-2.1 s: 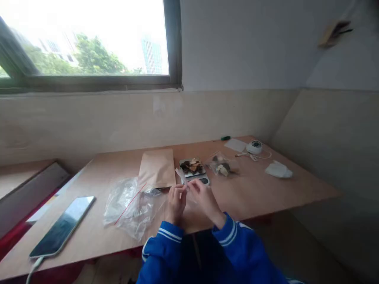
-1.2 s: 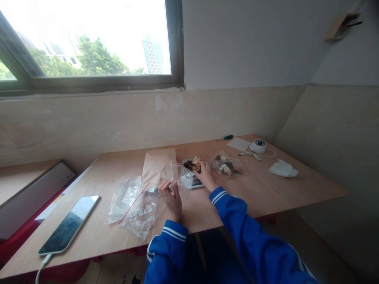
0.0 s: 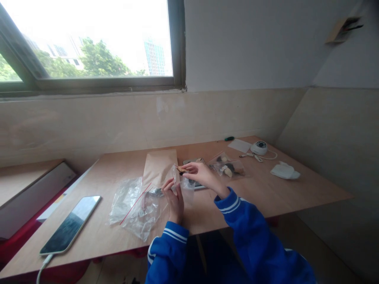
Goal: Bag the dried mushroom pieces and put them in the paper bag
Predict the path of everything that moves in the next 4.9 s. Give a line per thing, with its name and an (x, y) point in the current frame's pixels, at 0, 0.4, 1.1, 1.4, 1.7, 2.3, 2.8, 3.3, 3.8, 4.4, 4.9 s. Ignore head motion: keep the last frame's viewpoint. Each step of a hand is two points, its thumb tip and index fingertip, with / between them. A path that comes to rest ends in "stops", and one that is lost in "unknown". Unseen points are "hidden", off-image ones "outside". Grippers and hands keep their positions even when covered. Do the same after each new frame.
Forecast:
small clear zip bag: (180, 181) (180, 180) (179, 179) (179, 179) (178, 180) (179, 183) (179, 183) (180, 182) (180, 183) (191, 191) (196, 191)
handful of dried mushroom pieces: (182, 170) (181, 189) (180, 189) (180, 190) (180, 190) (181, 192) (181, 193) (181, 193) hidden hidden hidden
handful of dried mushroom pieces: hidden hidden (189, 167) (188, 165) (187, 166) (178, 175) (175, 180) (176, 180) hidden hidden hidden
handful of dried mushroom pieces: (197, 161) (197, 161) (197, 161) (197, 161) (197, 161) (197, 161) (195, 164) (186, 161) (180, 187) hidden hidden
left hand: (178, 186)/(175, 183) (175, 186)/(171, 185) (174, 186)/(171, 185) (174, 186)/(171, 185) (174, 186)/(171, 184) (174, 186)/(170, 186) (172, 187)/(169, 188) (173, 187)/(170, 188) (174, 189)/(171, 190) (176, 185)/(178, 184) (179, 184)/(181, 187)
right hand: (182, 176)/(180, 169) (187, 166)/(184, 170) (189, 169)/(186, 166) (189, 167)/(186, 165) (192, 168)/(187, 164) (175, 179)/(175, 172) (193, 165)/(191, 160) (189, 157)/(184, 157) (185, 187)/(189, 172) (205, 180)/(200, 181) (213, 180)/(208, 180)

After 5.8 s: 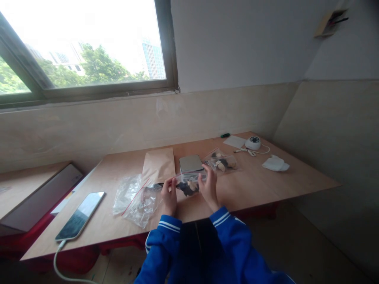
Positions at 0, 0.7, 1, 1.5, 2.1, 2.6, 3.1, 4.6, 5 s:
small clear zip bag: (187, 185) (179, 189) (179, 189) (178, 189) (176, 189) (180, 190) (182, 189) stops
right hand: (200, 174)/(200, 166) (174, 181)/(176, 181) (174, 178)/(176, 180) (174, 179)/(174, 179) (175, 179)/(173, 181) (177, 178)/(178, 181) (182, 178)/(184, 181) (184, 181)/(184, 181) (191, 178)/(191, 181)

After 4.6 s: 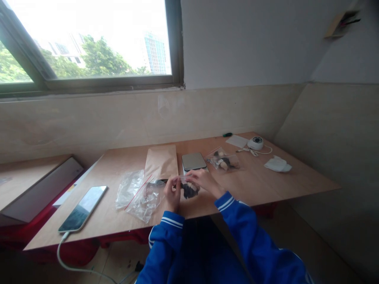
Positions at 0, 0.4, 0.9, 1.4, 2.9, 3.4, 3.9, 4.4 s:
small clear zip bag: (189, 188) (189, 186) (193, 189) (223, 167) (216, 166) stops
brown paper bag: (161, 162) (161, 162) (161, 162) (161, 162) (160, 154) (157, 157) (156, 157) (154, 161)
large clear bag with red zip: (145, 201) (145, 201) (145, 201) (145, 201) (149, 195) (143, 183) stops
smartphone with charging cable: (83, 208) (83, 208) (83, 208) (83, 208) (83, 208) (83, 208) (83, 209) (78, 220)
left hand: (179, 180)/(180, 179) (176, 180)/(177, 178) (177, 180)/(181, 182) (123, 191)/(118, 183) (149, 192)/(144, 183) (145, 177)/(140, 177) (96, 202)/(70, 212) (134, 186)/(120, 176)
right hand: (187, 179)/(187, 178) (195, 176)/(195, 178) (208, 180)/(204, 183) (236, 154)/(235, 152) (168, 158)/(169, 160) (168, 152)/(168, 153) (168, 153)/(167, 153) (164, 157)/(164, 157)

